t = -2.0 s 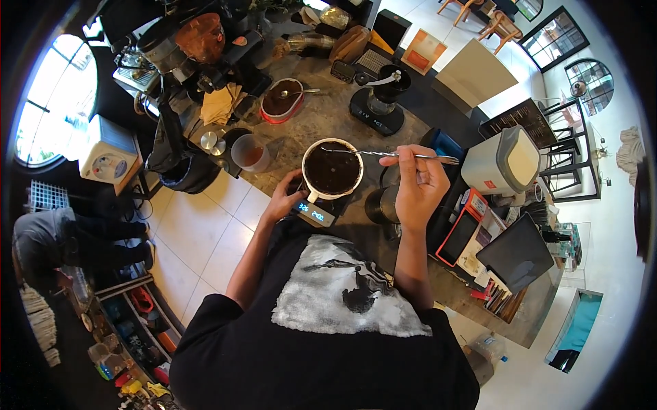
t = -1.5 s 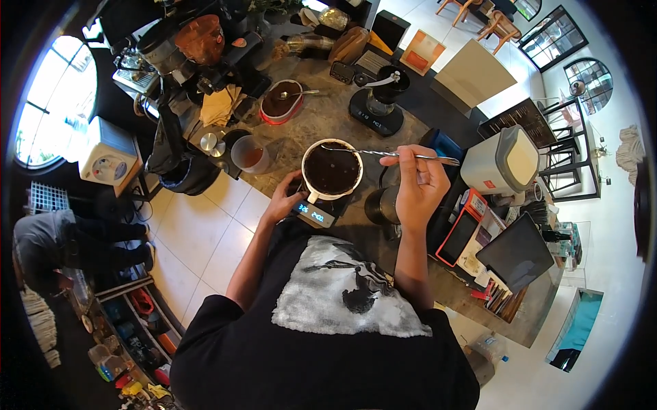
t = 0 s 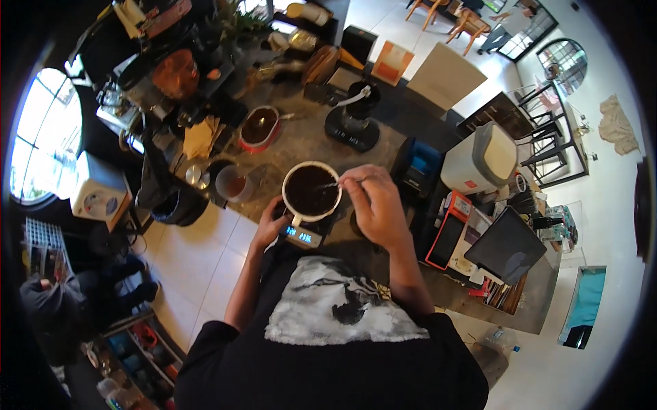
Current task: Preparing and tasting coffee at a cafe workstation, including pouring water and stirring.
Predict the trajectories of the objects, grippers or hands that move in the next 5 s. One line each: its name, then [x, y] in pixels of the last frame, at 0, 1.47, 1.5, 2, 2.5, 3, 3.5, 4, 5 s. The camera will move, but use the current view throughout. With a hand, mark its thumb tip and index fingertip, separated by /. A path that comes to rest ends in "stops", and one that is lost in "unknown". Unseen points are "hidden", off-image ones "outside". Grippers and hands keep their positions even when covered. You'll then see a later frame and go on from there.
long twisted metal bar spoon: [344, 182] [369, 186] [369, 186] [368, 188] [378, 178] [373, 180] [370, 185] [372, 182] [376, 181]
right hand: [349, 183]/[346, 185] [396, 173]/[385, 178] [396, 173]/[386, 178] [403, 172]/[392, 177] [407, 170]/[398, 172] [382, 176]/[377, 177] [373, 180]/[371, 181] [379, 174]/[375, 178] [395, 167]/[387, 174]

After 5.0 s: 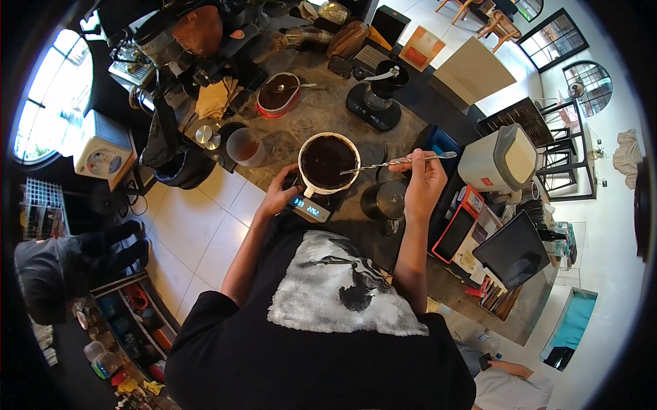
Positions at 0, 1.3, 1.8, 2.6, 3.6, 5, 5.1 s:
right hand: [418, 150]/[409, 157] [427, 151]/[415, 156] [423, 151]/[414, 156] [425, 152]/[415, 156] [430, 152]/[419, 155] stops

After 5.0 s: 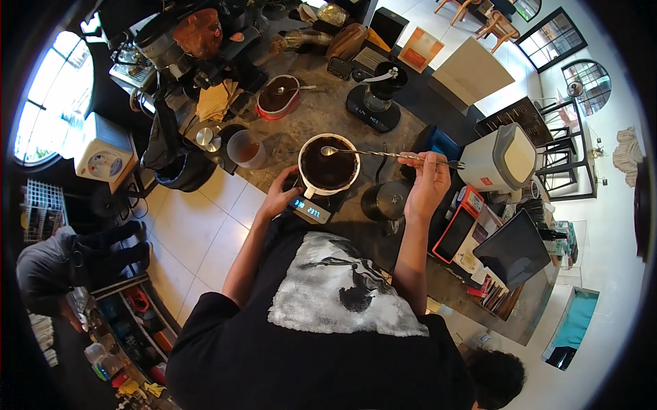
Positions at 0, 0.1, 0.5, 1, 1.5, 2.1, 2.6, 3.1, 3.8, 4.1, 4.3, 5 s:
long twisted metal bar spoon: [392, 155] [392, 155] [392, 157] [394, 155] [395, 155] [386, 150] [385, 151] [383, 155] [380, 160] [380, 164] [383, 171] [390, 195]
left hand: [300, 190]/[301, 168] [300, 190]/[302, 168] [300, 189]/[301, 168] [300, 189]/[302, 167] [300, 190]/[302, 167] [300, 191]/[302, 167] [301, 191]/[302, 167] [302, 190]/[303, 167] [302, 190]/[303, 167] [301, 191]/[303, 168] [300, 192]/[302, 166] [304, 197]/[306, 155]
right hand: [432, 153]/[421, 156] [432, 154]/[422, 156] [428, 153]/[419, 156] [433, 155]/[421, 156] [433, 155]/[421, 156] [420, 150]/[407, 150] [418, 151]/[406, 152] [417, 153]/[404, 154] [414, 158]/[403, 158] [415, 165]/[403, 164] [419, 171]/[407, 169] [410, 206]/[401, 201]

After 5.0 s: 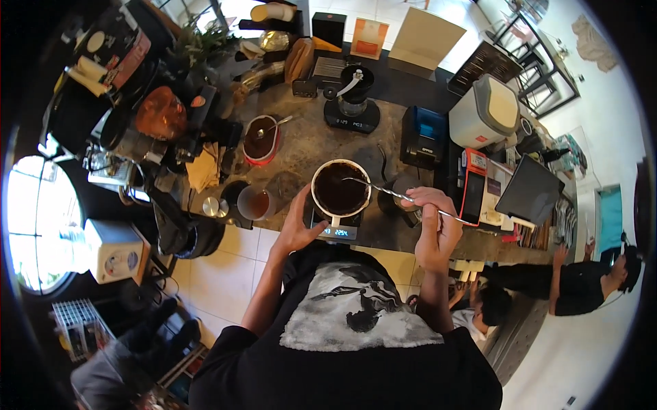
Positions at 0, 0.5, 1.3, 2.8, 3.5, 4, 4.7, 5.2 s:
long twisted metal bar spoon: [407, 199] [406, 206] [393, 211] [363, 204] [370, 202] [378, 198] [379, 198] [383, 206]
translucent plastic cup with brown liquid: [256, 203] [256, 203] [256, 203] [256, 203] [256, 203] [258, 196] [253, 175] [253, 175]
left hand: [325, 224]/[311, 185] [327, 225]/[318, 189] [320, 228]/[317, 195] [306, 231]/[308, 192] [270, 221]/[263, 181] [266, 214]/[261, 172] [288, 192]/[285, 148] [325, 181]/[337, 151]
right hand: [428, 202]/[418, 200] [427, 219]/[415, 214] [417, 226]/[406, 219] [359, 205]/[360, 204] [367, 204]/[368, 202] [379, 200]/[378, 200] [379, 198]/[378, 204] [389, 204]/[384, 207]

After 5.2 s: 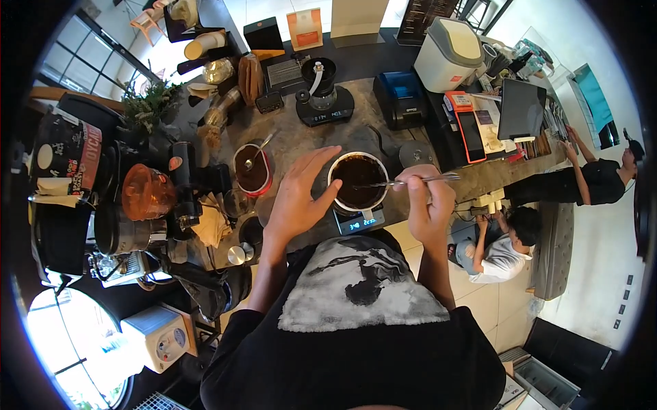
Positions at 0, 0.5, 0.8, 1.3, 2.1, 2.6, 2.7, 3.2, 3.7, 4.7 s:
long twisted metal bar spoon: [404, 182] [403, 178] [407, 180] [408, 172] [409, 171] [408, 171] [407, 172] [407, 174] [412, 168] [335, 107]
left hand: [338, 184]/[337, 150] [346, 210]/[331, 146] [352, 216]/[334, 148] [358, 214]/[339, 152] stops
right hand: [409, 179]/[406, 184] [404, 175]/[402, 178] [413, 176]/[407, 179] [429, 174]/[418, 175] [435, 174]/[423, 174] [431, 174]/[420, 173] [429, 174]/[419, 173] [430, 175]/[418, 174] [422, 164]/[414, 166] [358, 116]/[355, 101]

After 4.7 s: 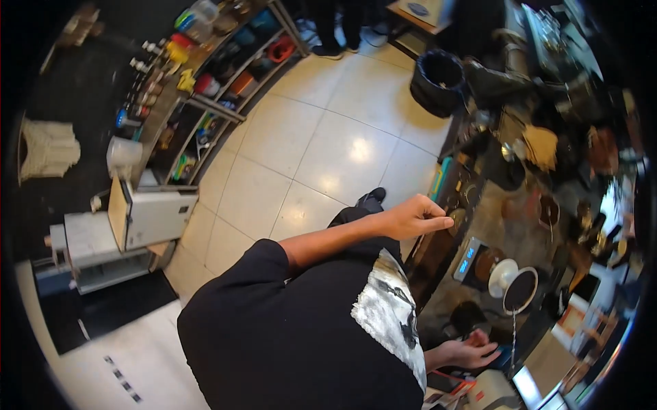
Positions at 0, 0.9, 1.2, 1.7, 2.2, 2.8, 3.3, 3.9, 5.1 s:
left hand: [449, 225]/[429, 230] [350, 171]/[348, 191] [304, 146]/[313, 162] [244, 69]/[253, 75] [235, 25]/[238, 27] [246, 25]/[252, 38] [203, 18]/[182, 43] [162, 98]/[166, 126] [312, 160]/[337, 214]
right hand: [497, 344]/[501, 346] [403, 164]/[409, 182] [357, 128]/[364, 131] [293, 39]/[297, 40] [284, 13]/[291, 15] [273, 21]/[279, 18] [195, 56]/[202, 61] [209, 151]/[209, 135] [235, 144]/[281, 153]

